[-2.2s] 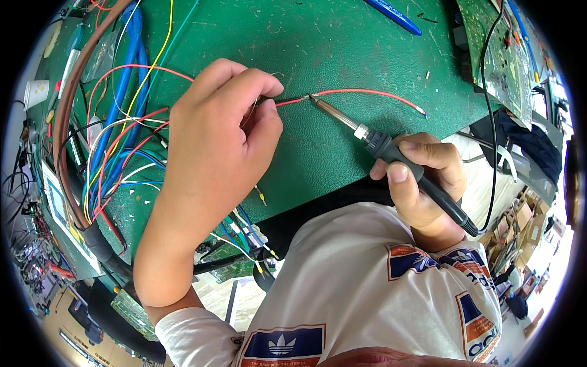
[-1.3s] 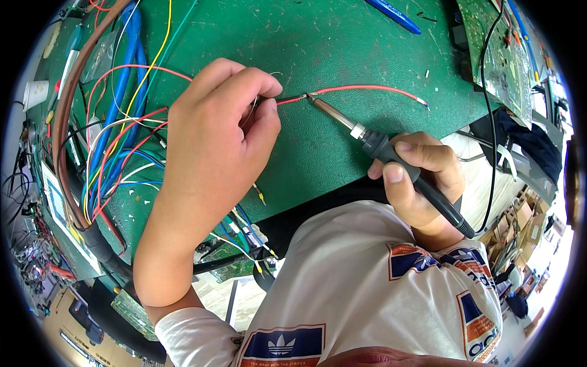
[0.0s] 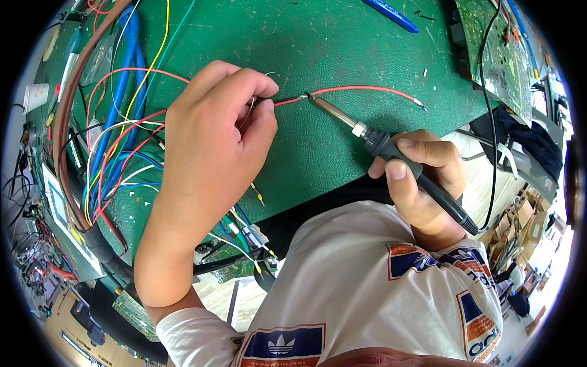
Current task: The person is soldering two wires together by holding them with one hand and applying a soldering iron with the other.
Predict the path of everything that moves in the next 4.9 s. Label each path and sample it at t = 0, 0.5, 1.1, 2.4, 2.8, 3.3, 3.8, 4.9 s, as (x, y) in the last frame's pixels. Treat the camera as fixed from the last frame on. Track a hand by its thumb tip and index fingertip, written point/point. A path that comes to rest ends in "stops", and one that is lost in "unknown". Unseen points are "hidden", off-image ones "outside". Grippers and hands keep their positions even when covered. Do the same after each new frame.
soldering iron with grey and black handle: (388, 149) (390, 148) (392, 149) hidden (405, 148) (402, 145) (405, 144) (408, 141)
thin silver solder wire: (268, 73) (268, 75) (268, 74) (269, 75) (256, 65) (247, 66) (234, 66) (273, 81)
spliced red wire: (306, 95) (306, 96) (307, 96) (306, 89) (304, 83) (303, 80) (318, 74) (308, 85)
left hand: (259, 102)/(265, 91) (264, 105)/(266, 96) (263, 105)/(266, 96) (265, 100)/(261, 91) (238, 86)/(251, 77) (236, 91)/(238, 71) (220, 82)/(220, 65) (255, 98)/(256, 101)

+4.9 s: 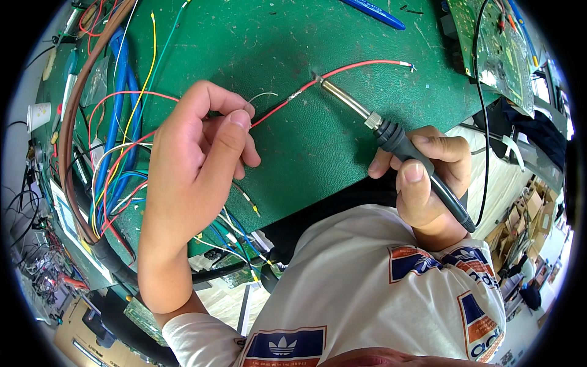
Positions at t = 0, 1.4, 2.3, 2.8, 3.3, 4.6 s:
soldering iron with grey and black handle: (398, 144) (386, 58) (373, 68) (374, 68) (383, 57) (365, 48)
thin silver solder wire: (259, 95) (232, 81) (257, 97) (274, 105) (243, 84) (281, 151)
spliced red wire: (293, 95) (303, 102) (302, 116) (305, 121) (301, 110) (297, 102)
left hand: (241, 113)/(244, 115) (221, 99)/(227, 103) (240, 115)/(236, 120) (262, 121)/(257, 128) (238, 114)/(236, 109) (242, 143)/(256, 123)
right hand: (398, 170)/(420, 140) (369, 92)/(362, 74) (365, 106)/(356, 93) (367, 106)/(363, 98) (369, 96)/(362, 85) (360, 83)/(348, 73)

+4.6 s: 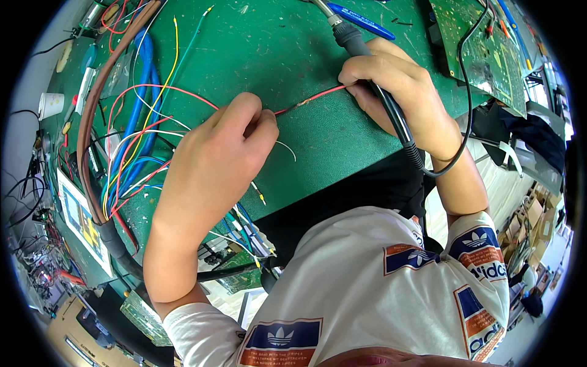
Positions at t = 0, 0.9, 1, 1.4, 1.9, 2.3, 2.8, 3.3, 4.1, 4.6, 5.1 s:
soldering iron with grey and black handle: (360, 55) (378, 60) (378, 59) (375, 62) (381, 80) (377, 88) (374, 77) (396, 60) (401, 117) (394, 142) (387, 142)
thin silver solder wire: (286, 146) (282, 112) (283, 115) (286, 119) (278, 107) (280, 104) (281, 109) (283, 108) (282, 104) (289, 108) (288, 107)
spliced red wire: (302, 103) (307, 105) (306, 104) (308, 111) (309, 113) (309, 113) (307, 108) stops
left hand: (252, 138)/(265, 119) (265, 121)/(270, 112) (264, 122)/(270, 113) (265, 125)/(273, 115) (254, 123)/(270, 103) (265, 117)/(265, 114) (266, 120)/(259, 124) (269, 118)/(260, 124) (265, 117)/(257, 121) (271, 121)/(264, 127) (269, 129)/(263, 125)
right hand: (357, 86)/(346, 76) (368, 92)/(365, 83) (367, 93)/(366, 81) (365, 96)/(370, 87) (369, 110)/(368, 103) (375, 125)/(363, 110) (369, 112)/(360, 97) (381, 117)/(376, 78) (393, 131)/(409, 107) (381, 156)/(401, 134) (371, 157)/(389, 136)

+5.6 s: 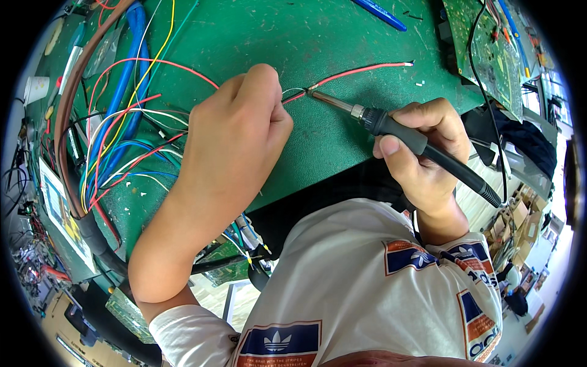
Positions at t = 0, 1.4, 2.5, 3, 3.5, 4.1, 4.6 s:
soldering iron with grey and black handle: (393, 129) (400, 120) (398, 126) (397, 132) (398, 131) (397, 134) (412, 73)
thin silver solder wire: (292, 89) (283, 81) (277, 78) (278, 78) (278, 78) (274, 78) (258, 56)
left hand: (268, 109)/(264, 106) (265, 101)/(264, 91) (269, 110)/(276, 101) (270, 109)/(276, 99) (270, 108)/(276, 101) (262, 106)/(275, 80) (243, 79)/(244, 75)
right hand: (374, 141)/(395, 122) (385, 133)/(401, 111) (393, 147)/(395, 123) (396, 151)/(391, 129) (396, 148)/(393, 127) (393, 151)/(392, 126) (395, 97)/(410, 63)

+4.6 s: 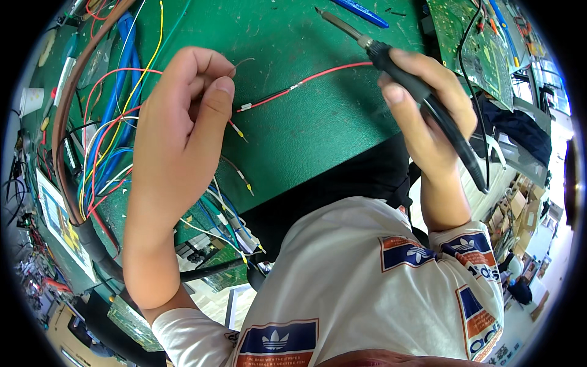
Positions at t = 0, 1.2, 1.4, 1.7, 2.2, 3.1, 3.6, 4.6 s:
soldering iron with grey and black handle: (394, 68) (380, 51) (367, 46) (353, 46) (357, 41) (359, 47) (357, 49) (345, 55)
thin silver solder wire: (243, 61) (235, 96) (240, 96) (247, 98) (259, 100) (269, 122) (270, 126) (266, 133)
spliced red wire: (295, 86) (297, 76) (294, 68) (293, 77) (301, 72) (306, 79) (301, 78) (299, 88)
left hand: (230, 84)/(231, 79) (248, 96)/(238, 88) (237, 91)/(230, 87) (236, 92)/(234, 97) (240, 97)/(237, 84) (237, 113)/(254, 98) (235, 112)/(252, 99) (251, 127)/(251, 112)
right hand: (378, 93)/(392, 58) (361, 67)/(355, 46) (344, 76)/(343, 47) (332, 85)/(329, 53) (338, 74)/(333, 48) (339, 78)/(337, 50) (339, 81)/(339, 56) (333, 79)/(326, 57)

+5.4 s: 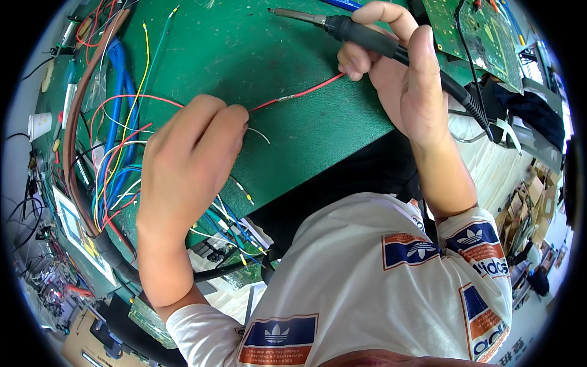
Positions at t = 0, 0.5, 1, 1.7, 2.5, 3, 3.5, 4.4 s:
soldering iron with grey and black handle: (369, 38) (376, 30) (375, 26) (371, 28) (364, 43) (363, 46) (356, 41) (366, 62)
thin silver solder wire: (259, 132) (266, 113) (253, 100) (253, 107) (252, 106) (251, 94) (270, 114) (267, 116)
spliced red wire: (284, 98) (284, 96) (282, 94) (282, 96) (281, 96) (278, 93) (275, 87) (274, 89)
left hand: (235, 131)/(241, 113) (234, 117)/(240, 108) (229, 114)/(225, 113) (227, 119)/(220, 120) (225, 115)/(220, 116) (227, 108)/(215, 113) (239, 124)/(230, 121) (236, 128)/(232, 123)
right hand: (442, 27)/(362, 14) (436, 10)/(370, 8) (447, 11)/(370, 7) (445, 12)/(367, 10) (403, 40)/(355, 22) (370, 43)/(360, 31) (351, 41)/(360, 29) (367, 62)/(357, 44)

